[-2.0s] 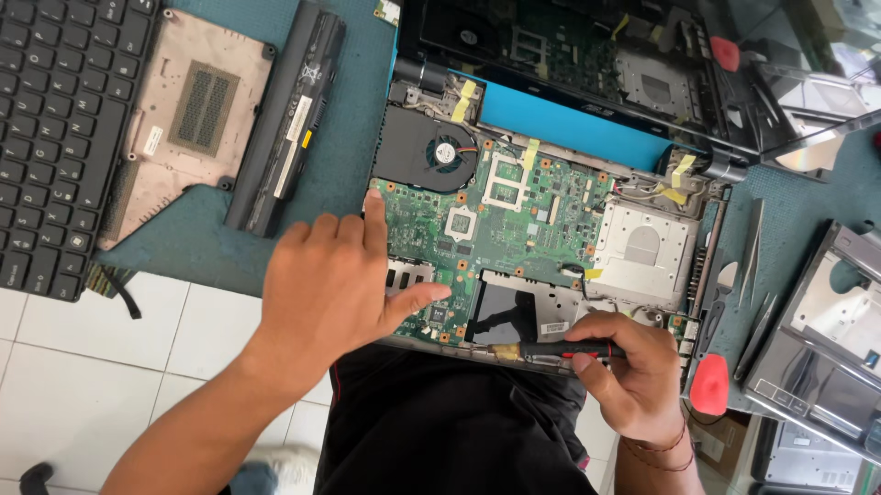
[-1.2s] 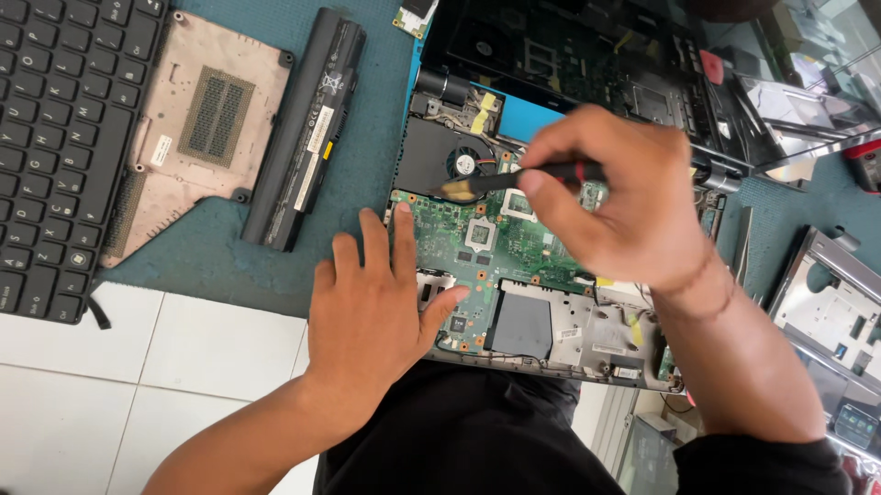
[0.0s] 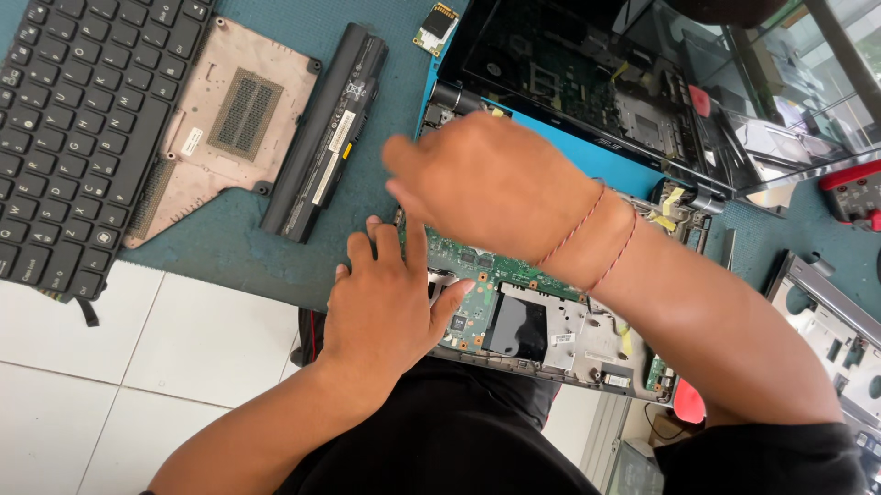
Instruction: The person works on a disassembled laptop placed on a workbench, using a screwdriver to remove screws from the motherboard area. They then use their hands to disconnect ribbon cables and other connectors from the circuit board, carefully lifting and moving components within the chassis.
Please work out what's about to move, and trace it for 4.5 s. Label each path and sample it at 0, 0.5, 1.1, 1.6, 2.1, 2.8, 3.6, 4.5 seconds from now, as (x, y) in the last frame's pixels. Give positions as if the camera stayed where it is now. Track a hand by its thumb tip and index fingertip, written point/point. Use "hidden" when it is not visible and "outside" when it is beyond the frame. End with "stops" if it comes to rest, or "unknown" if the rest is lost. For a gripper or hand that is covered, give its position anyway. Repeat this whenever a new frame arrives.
black and red screwdriver: hidden hidden (416, 191) hidden hidden hidden hidden (433, 174)
right hand: (402, 186)/(431, 174) (407, 199)/(428, 185) (432, 194)/(411, 190) (398, 206)/(424, 177) (413, 193)/(424, 183) (405, 184)/(420, 169) (408, 183)/(423, 171) (421, 202)/(422, 164)

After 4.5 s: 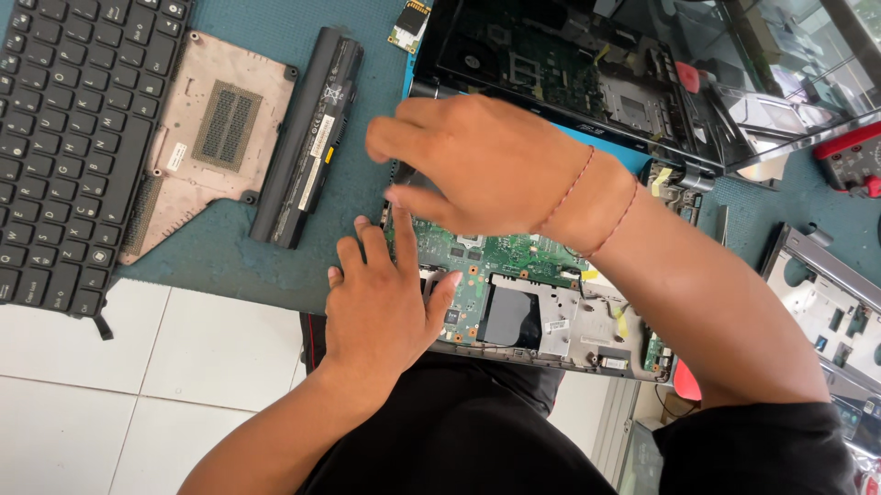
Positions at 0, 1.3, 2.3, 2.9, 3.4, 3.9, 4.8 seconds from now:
black and red screwdriver: (407, 172) (582, 255) (588, 358) (588, 367) (561, 380) (596, 366) (734, 298)
left hand: (456, 272)/(395, 205) (523, 314)/(512, 267) (557, 370)/(564, 361) (563, 371)/(566, 361) (529, 389)/(532, 384) (508, 372)/(523, 349) (429, 289)/(422, 277)
right hand: (398, 201)/(395, 164) (610, 234)/(607, 245) (597, 346)/(593, 356) (586, 376)/(589, 367) (569, 386)/(576, 381) (605, 379)/(592, 354) (734, 312)/(738, 306)

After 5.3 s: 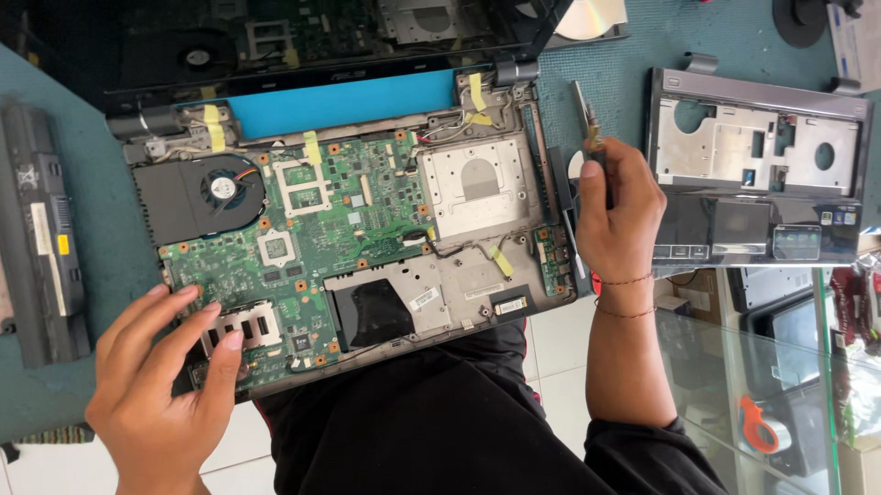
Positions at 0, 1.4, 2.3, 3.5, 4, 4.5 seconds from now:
black and red screwdriver: (596, 154) (588, 116) (569, 139) (568, 154) stops
black connector cable with yellow tape: (432, 246) (432, 246) (432, 246) (432, 246) (426, 240) (437, 222)
left hand: (227, 328)/(214, 310) (240, 324)/(224, 293) (395, 347)/(399, 320) (231, 338)/(215, 318) (261, 340)/(250, 317) (262, 337)/(250, 317)
right hand: (595, 163)/(592, 145) (582, 128)/(586, 124) (568, 148)/(583, 124) (431, 262)/(441, 196) (412, 254)/(408, 229) (436, 225)/(439, 222)

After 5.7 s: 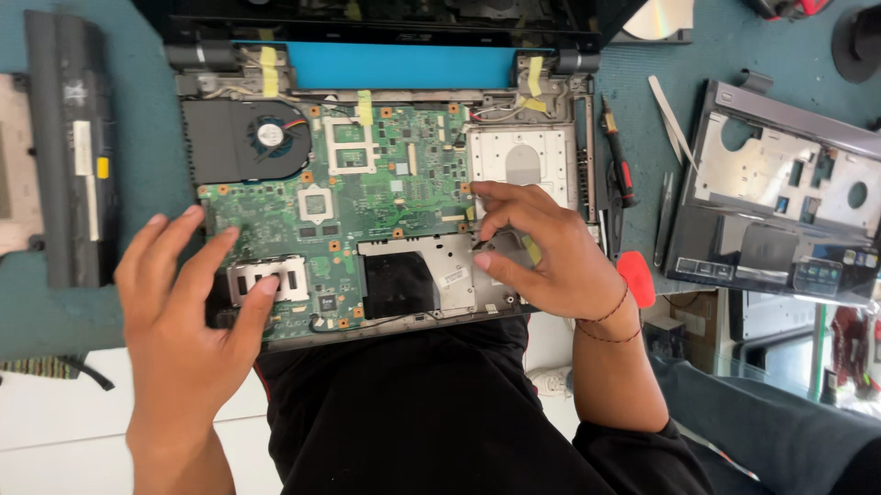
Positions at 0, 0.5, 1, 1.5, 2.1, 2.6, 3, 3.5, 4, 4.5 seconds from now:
black connector cable with yellow tape: (479, 234) (464, 219) stops
green laptop motherboard: (347, 203) (353, 201) (357, 198) (361, 196) (357, 197) (351, 206) (350, 220) (364, 229) stops
left hand: (266, 275)/(232, 235) (212, 293)/(210, 223) (195, 319)/(210, 221) (202, 313)/(205, 221) (235, 307)/(213, 225) (260, 292)/(226, 225) (256, 278)/(222, 221) (229, 277)/(226, 207) (125, 331)/(160, 217) (105, 337)/(145, 218)
right hand: (478, 258)/(484, 245) (465, 185)/(473, 160) (471, 175)/(473, 154) (471, 171)/(469, 162) (473, 176)/(470, 171) (474, 175)/(469, 179) (470, 174)/(471, 174) (458, 158)/(472, 136) (268, 285)/(240, 170) (243, 276)/(248, 179)

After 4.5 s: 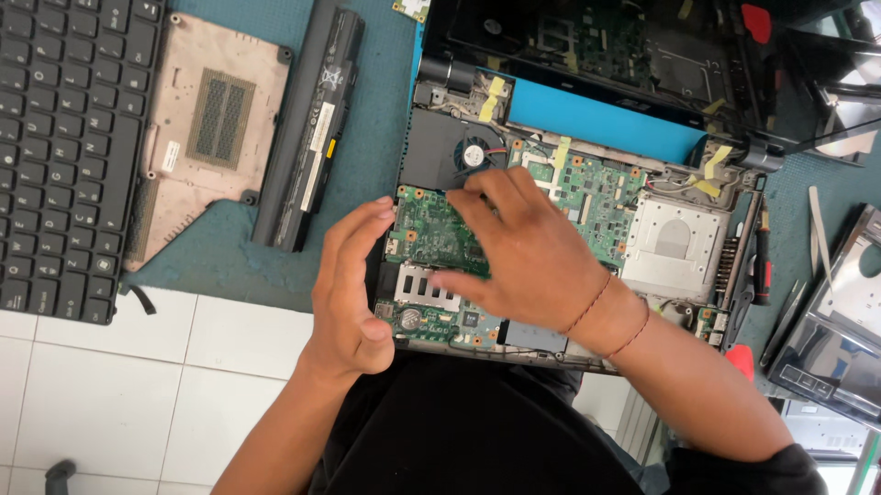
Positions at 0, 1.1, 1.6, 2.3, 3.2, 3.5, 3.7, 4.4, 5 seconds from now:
black plastic dummy slot card: hidden hidden hidden (387, 282) (392, 287) (391, 286) (392, 288) (366, 284) (337, 305)
green laptop motherboard: (454, 241) (470, 237) (480, 243) (517, 235) (514, 229) stops
left hand: (373, 330)/(387, 218) (381, 251)/(372, 220) (387, 241)/(381, 216) (400, 285)/(401, 246) (374, 273)/(393, 241) (388, 274)/(368, 260) (382, 273)/(368, 262) (330, 273)/(334, 255) (276, 299)/(276, 300)
right hand: (428, 284)/(455, 197) (456, 200)/(459, 198) (468, 245)/(469, 205) (625, 265)/(621, 256) (624, 245)/(629, 259) stops

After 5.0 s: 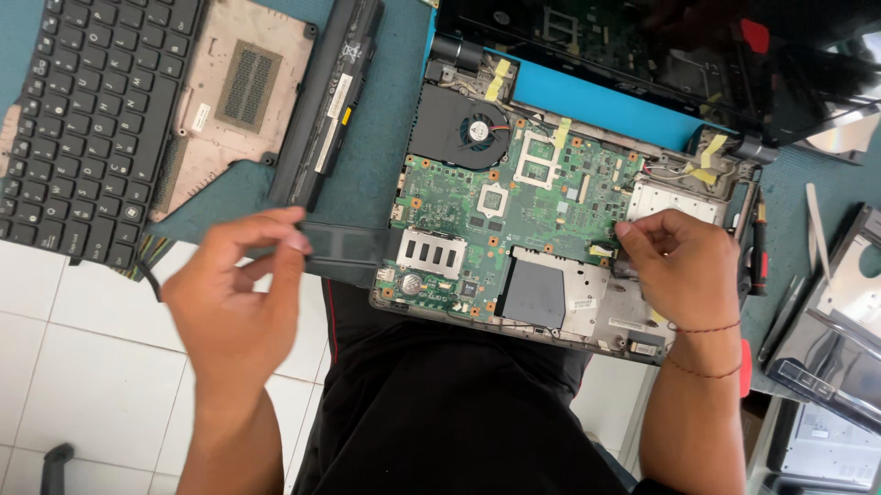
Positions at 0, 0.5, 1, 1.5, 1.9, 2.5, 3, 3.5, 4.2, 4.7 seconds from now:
black plastic dummy slot card: (344, 245) (468, 264) (345, 137) (377, 110) (385, 108) (381, 125) (377, 136) stops
left hand: (289, 237)/(289, 235) (429, 266)/(428, 257) (344, 167)/(312, 138) (377, 132)/(361, 127) (379, 126)/(365, 156) (400, 146)/(360, 156) (393, 203)/(399, 195) (378, 305)/(394, 228) (399, 299)/(388, 228) (384, 255)/(388, 218)
right hand: (623, 227)/(626, 238) (476, 287)/(482, 246) (480, 242)/(492, 189) (527, 277)/(536, 235) (543, 278)/(552, 240) (557, 289)/(566, 250) (591, 276)/(605, 244) (612, 234)/(619, 232) (622, 227)/(629, 235) (623, 230)/(626, 239)

